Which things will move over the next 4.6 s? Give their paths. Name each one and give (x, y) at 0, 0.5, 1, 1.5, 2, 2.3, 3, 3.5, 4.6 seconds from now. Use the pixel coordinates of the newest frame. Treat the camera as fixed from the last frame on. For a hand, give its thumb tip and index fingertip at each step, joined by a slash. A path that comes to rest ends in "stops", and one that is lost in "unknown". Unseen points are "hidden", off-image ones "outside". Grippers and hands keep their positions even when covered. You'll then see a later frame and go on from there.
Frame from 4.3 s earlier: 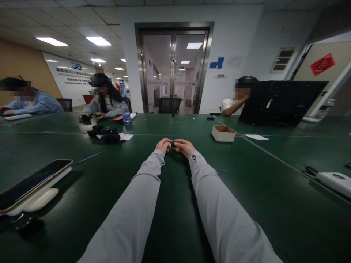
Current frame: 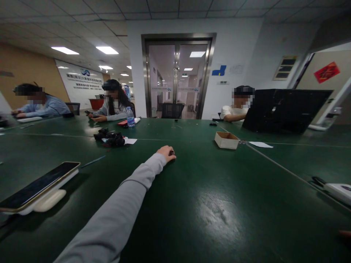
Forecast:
left hand: (175, 158)/(173, 155) (177, 155)/(174, 153) (177, 154)/(174, 153) (176, 149)/(173, 149) (175, 144)/(172, 145) (176, 145)/(175, 146) (174, 144)/(171, 150) (171, 143)/(169, 154) (174, 145)/(171, 149)

